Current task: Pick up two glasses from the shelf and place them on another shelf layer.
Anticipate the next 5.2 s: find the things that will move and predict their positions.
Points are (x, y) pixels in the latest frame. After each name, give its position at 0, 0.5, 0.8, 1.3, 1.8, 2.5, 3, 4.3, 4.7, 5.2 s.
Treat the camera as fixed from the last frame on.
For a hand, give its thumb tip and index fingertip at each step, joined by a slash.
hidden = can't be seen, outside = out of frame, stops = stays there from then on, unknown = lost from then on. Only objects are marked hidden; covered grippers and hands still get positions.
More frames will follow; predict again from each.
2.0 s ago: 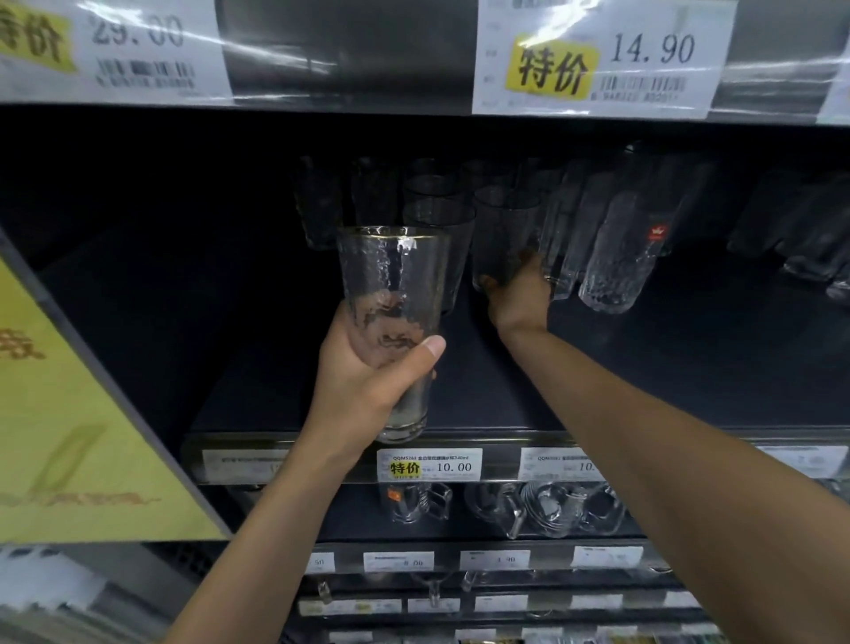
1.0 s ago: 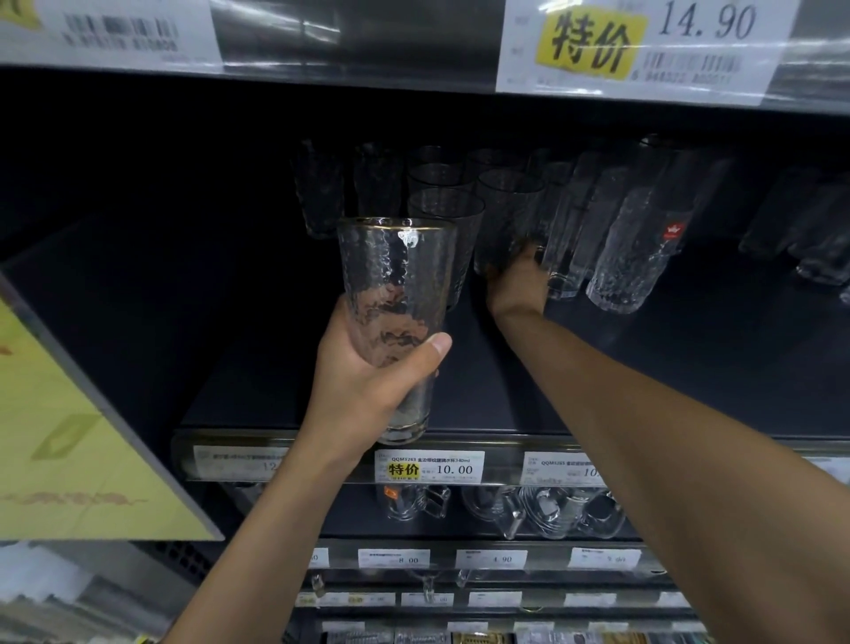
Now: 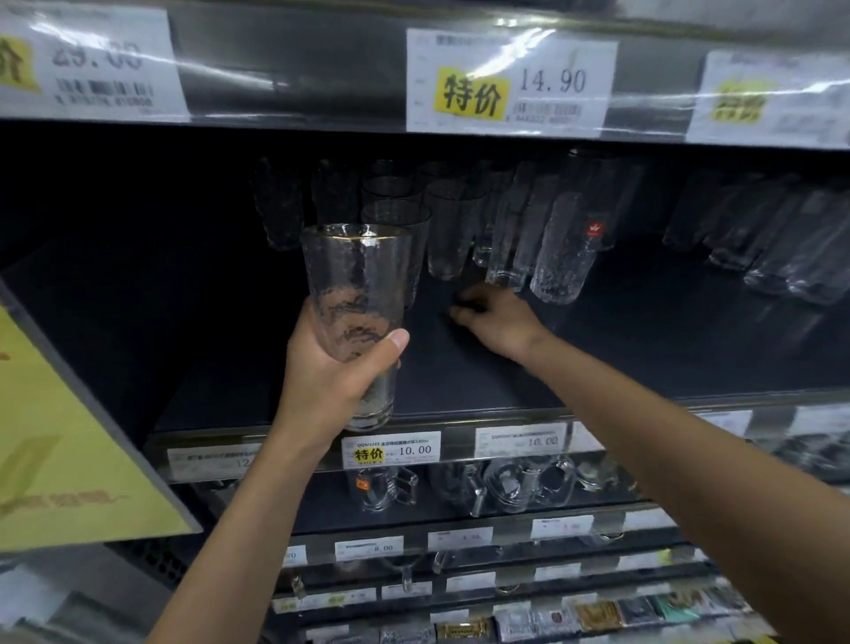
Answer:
gold-rimmed textured glass: (359, 319) (557, 318) (673, 314) (689, 286) (671, 267) (621, 223) (602, 212) (591, 210) (592, 210) (589, 224)
left hand: (402, 331)/(372, 303) (620, 321)/(556, 286) (737, 316)/(661, 292) (737, 304)/(680, 279) (725, 283)/(644, 283) (645, 256)/(616, 281) (622, 245)/(591, 262) (614, 242)/(583, 262) (614, 240)/(586, 262) (643, 289)/(637, 304)
right hand: (451, 309)/(459, 295) (680, 363)/(674, 347) (750, 344)/(734, 331) (723, 329)/(700, 301) (722, 328)/(697, 300) (721, 328)/(696, 300) (720, 327)/(696, 300) (719, 327)/(695, 299) (719, 327)/(697, 299) (727, 320)/(710, 304)

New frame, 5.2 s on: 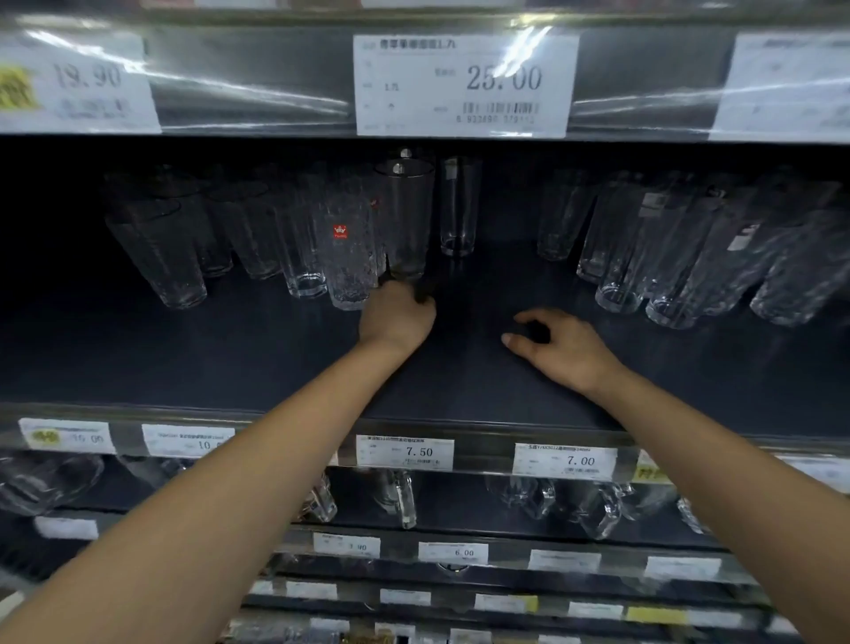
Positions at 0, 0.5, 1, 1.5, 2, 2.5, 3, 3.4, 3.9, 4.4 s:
smooth tall glass with red and white label: (688, 259) (688, 259) (688, 259) (688, 259) (697, 251) (699, 281) (759, 308) (617, 416) outside outside
diamond-patterned glass: (805, 270) (805, 270) (805, 270) (805, 270) (801, 266) (825, 289) outside (739, 362) (415, 452) (150, 436)
left hand: (423, 298)/(420, 313) (514, 316)/(531, 304) (753, 338)/(750, 321) (744, 305)/(706, 290) (763, 283)/(674, 273) (753, 317)/(687, 285) (836, 331)/(783, 293) (737, 419)/(613, 378) (225, 637)/(139, 572) outside
right hand: (502, 336)/(511, 318) (685, 348)/(679, 336) outside outside (791, 289)/(805, 273) (808, 314)/(818, 285) outside (798, 373)/(685, 339) (406, 503)/(350, 412) outside/(128, 383)

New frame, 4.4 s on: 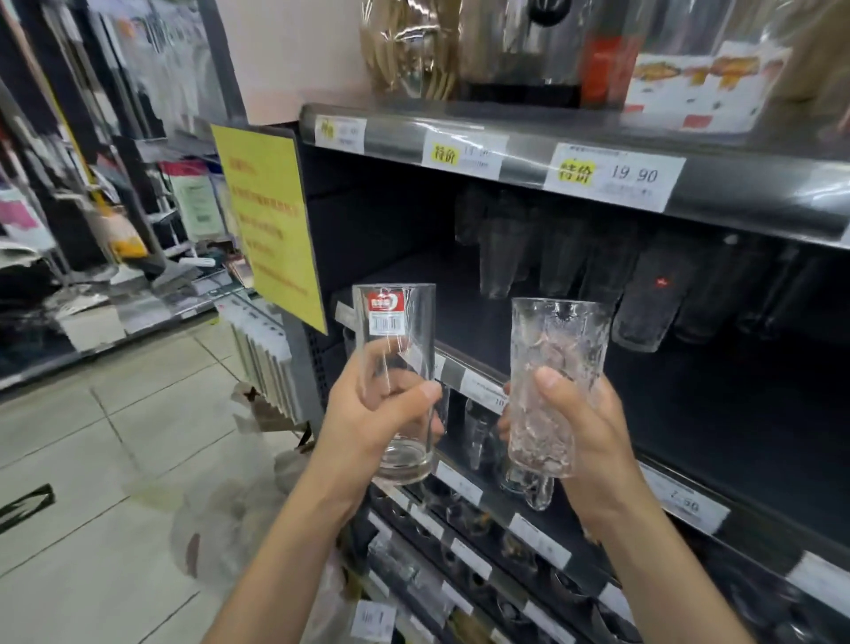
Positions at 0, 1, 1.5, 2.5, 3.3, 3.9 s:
smooth tall glass with red and white label: (398, 380) (366, 272) (365, 267) (365, 255) stops
diamond-patterned glass: (554, 385) (433, 269) (430, 258) (471, 240) (483, 233) (481, 232)
left hand: (437, 392)/(410, 345) (380, 269)/(371, 268) (378, 270)/(370, 260) (374, 259)/(381, 257) (369, 260)/(384, 263) (366, 259)/(381, 257)
right hand: (536, 370)/(534, 347) (410, 270)/(436, 256) (404, 262)/(441, 256) (455, 256)/(486, 256) (469, 250)/(503, 249) (471, 251)/(495, 253)

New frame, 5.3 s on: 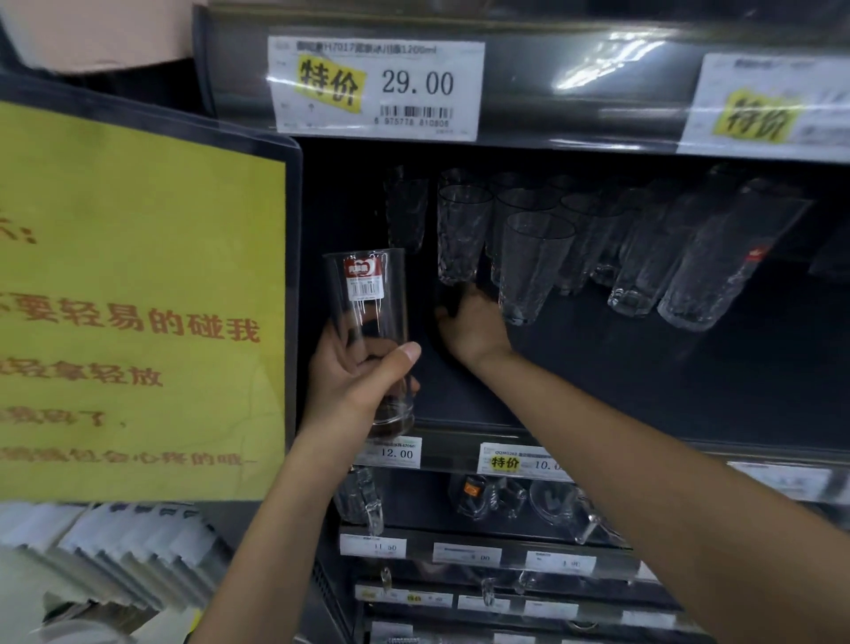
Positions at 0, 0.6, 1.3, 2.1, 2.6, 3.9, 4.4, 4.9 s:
smooth tall glass with red and white label: (372, 341) (458, 343) outside (813, 290) (792, 269) (788, 247) (779, 242) (777, 241)
left hand: (414, 348)/(382, 318) (504, 354)/(476, 324) outside outside/(811, 277) outside/(771, 270) (815, 260)/(779, 284) (808, 257)/(773, 268) (800, 258)/(772, 276)
right hand: (441, 310)/(457, 293) (613, 404)/(603, 369) outside outside stops

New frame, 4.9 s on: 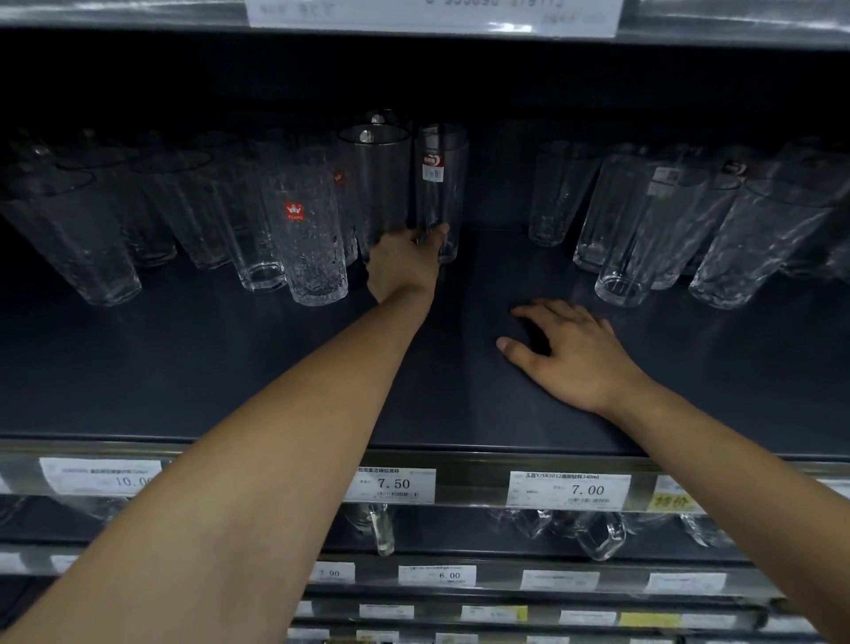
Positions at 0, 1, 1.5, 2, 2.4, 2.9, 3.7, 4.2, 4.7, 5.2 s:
smooth tall glass with white label: (640, 234) (640, 234) (640, 234) (639, 221) (648, 279) (514, 362) outside outside outside outside
diamond-patterned glass: (748, 243) (748, 243) (748, 243) (750, 243) (783, 279) (763, 361) outside outside outside outside
left hand: (443, 217)/(436, 239) (624, 300)/(580, 266) (674, 272)/(614, 242) (671, 265)/(616, 240) (673, 316)/(633, 279) (595, 397)/(523, 341) outside outside outside outside
right hand: (499, 337)/(508, 303) (782, 297)/(778, 320) (728, 277)/(774, 268) (711, 265)/(761, 246) (731, 299)/(747, 286) (707, 358)/(704, 320) outside outside outside outside

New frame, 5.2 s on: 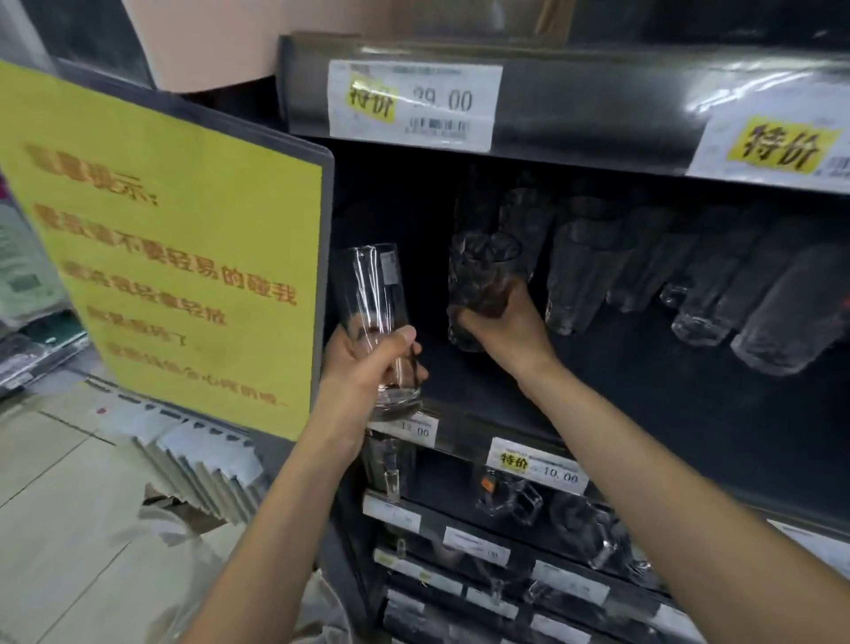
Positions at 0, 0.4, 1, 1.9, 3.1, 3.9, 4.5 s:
smooth tall glass with white label: (379, 329) (383, 328) (380, 330) (380, 333) (377, 335) (488, 360) outside
diamond-patterned glass: (482, 289) (462, 261) (467, 237) (464, 227) stops
left hand: (415, 327)/(396, 325) (419, 327)/(395, 317) (418, 332)/(398, 327) (414, 337)/(396, 327) (412, 335)/(403, 336) (535, 377)/(501, 348) outside
right hand: (451, 307)/(476, 283) (436, 282)/(467, 273) (468, 279)/(483, 269) (475, 274)/(483, 266) (486, 278)/(487, 270) (583, 400)/(581, 379) outside

